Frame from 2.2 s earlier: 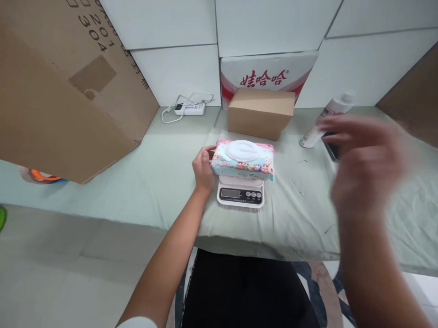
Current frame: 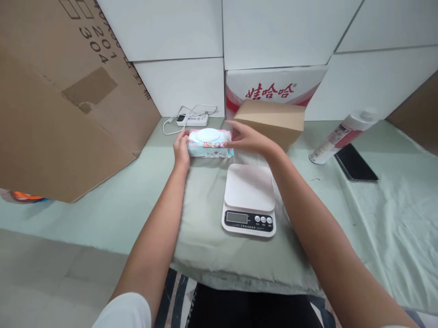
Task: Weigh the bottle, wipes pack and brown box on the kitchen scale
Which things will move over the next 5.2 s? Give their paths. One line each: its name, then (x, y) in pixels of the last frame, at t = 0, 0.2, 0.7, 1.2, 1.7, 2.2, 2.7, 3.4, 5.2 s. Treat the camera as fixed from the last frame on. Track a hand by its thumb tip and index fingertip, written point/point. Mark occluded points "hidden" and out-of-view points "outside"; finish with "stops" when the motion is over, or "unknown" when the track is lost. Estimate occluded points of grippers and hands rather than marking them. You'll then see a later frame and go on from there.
blue and pink wipes pack: (209, 142) (217, 142) (217, 142) (217, 142) (217, 142) (217, 142) (217, 142) (217, 142) (220, 121)
small brown cardboard box: (269, 125) (269, 125) (265, 126) (286, 84) (274, 162) (271, 173) (272, 174) (286, 112) (291, 127)
left hand: (186, 133)/(187, 128) (178, 127)/(178, 121) (232, 143)/(229, 131) (246, 104)/(240, 85) (221, 194)/(206, 166) (216, 198)/(206, 176) (211, 194)/(203, 173) (236, 124)/(242, 107) (189, 113)/(198, 120)
right hand: (224, 144)/(222, 125) (254, 110)/(256, 97) (269, 120)/(288, 106) unknown

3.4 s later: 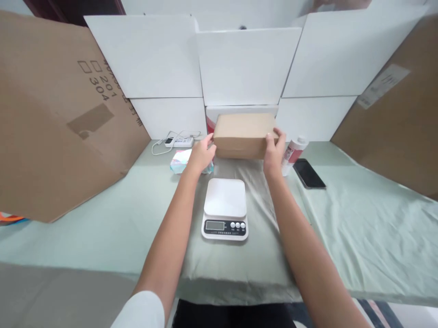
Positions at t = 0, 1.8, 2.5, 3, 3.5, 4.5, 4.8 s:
blue and pink wipes pack: (188, 162) (195, 143) (226, 185) (226, 184) (227, 185) (173, 164) (174, 164)
small brown cardboard box: (244, 136) (247, 146) stops
left hand: (212, 145)/(217, 131) (172, 137)/(180, 142) (198, 179)/(204, 186) (203, 190)/(206, 164) (215, 199)/(206, 164) (168, 167)/(156, 154) (175, 163)/(162, 147)
right hand: (270, 131)/(273, 125) (203, 149)/(212, 126) (242, 195)/(251, 171) (245, 200)/(252, 169) (239, 202)/(246, 171) unknown

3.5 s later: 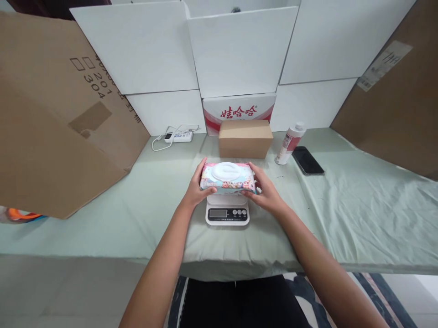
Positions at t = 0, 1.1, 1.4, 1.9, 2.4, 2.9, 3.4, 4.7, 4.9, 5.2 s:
blue and pink wipes pack: (227, 177) (175, 160) stops
small brown cardboard box: (245, 138) (245, 138) (245, 138) (245, 138) (245, 138) (245, 138) (245, 138) (245, 138) (240, 138) (228, 158)
white bottle with red label: (290, 144) (290, 144) (290, 144) (291, 141) (227, 168) (226, 167) (225, 166) (290, 145) stops
left hand: (216, 190)/(207, 158) (170, 163)/(157, 151) (176, 158)/(162, 143) (199, 169)/(199, 170) (206, 174)/(208, 173) (206, 174)/(208, 172) (206, 174)/(209, 172) (217, 136)/(219, 132) (215, 136)/(218, 131) (186, 180)/(186, 160)

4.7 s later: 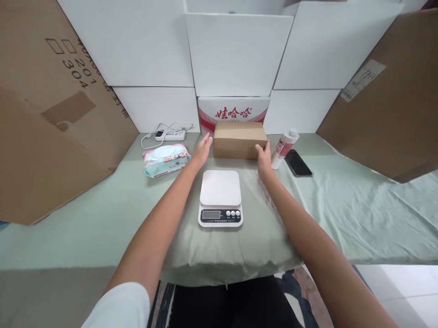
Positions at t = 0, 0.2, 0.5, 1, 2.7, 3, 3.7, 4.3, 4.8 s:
blue and pink wipes pack: (166, 159) (166, 159) (166, 159) (166, 159) (166, 159) (168, 159) (166, 149) (221, 181) (219, 180)
small brown cardboard box: (240, 139) (236, 139) (225, 158) (224, 169) (228, 140) stops
left hand: (212, 136)/(213, 133) (211, 136)/(213, 131) (180, 181)/(180, 159) (185, 190)/(184, 170) unknown
right hand: (254, 143)/(263, 136) (254, 142)/(259, 133) (249, 186)/(266, 156) (250, 190)/(258, 172) (252, 139)/(252, 132) (192, 142)/(193, 137) (175, 159)/(175, 130) (223, 199)/(234, 167) (226, 195)/(235, 164)

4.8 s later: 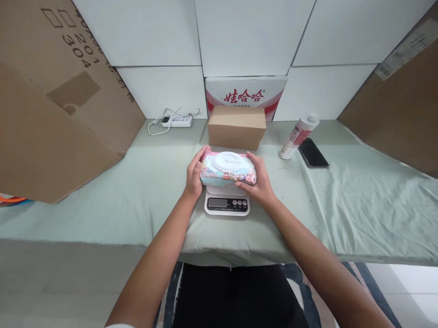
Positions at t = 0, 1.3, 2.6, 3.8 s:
left hand: (199, 161)/(208, 147) (194, 148)/(206, 151) (205, 157)/(203, 152) (214, 174)/(206, 152)
right hand: (235, 184)/(245, 152) (261, 157)/(254, 164) (256, 157)/(260, 172) (239, 184)/(242, 154)

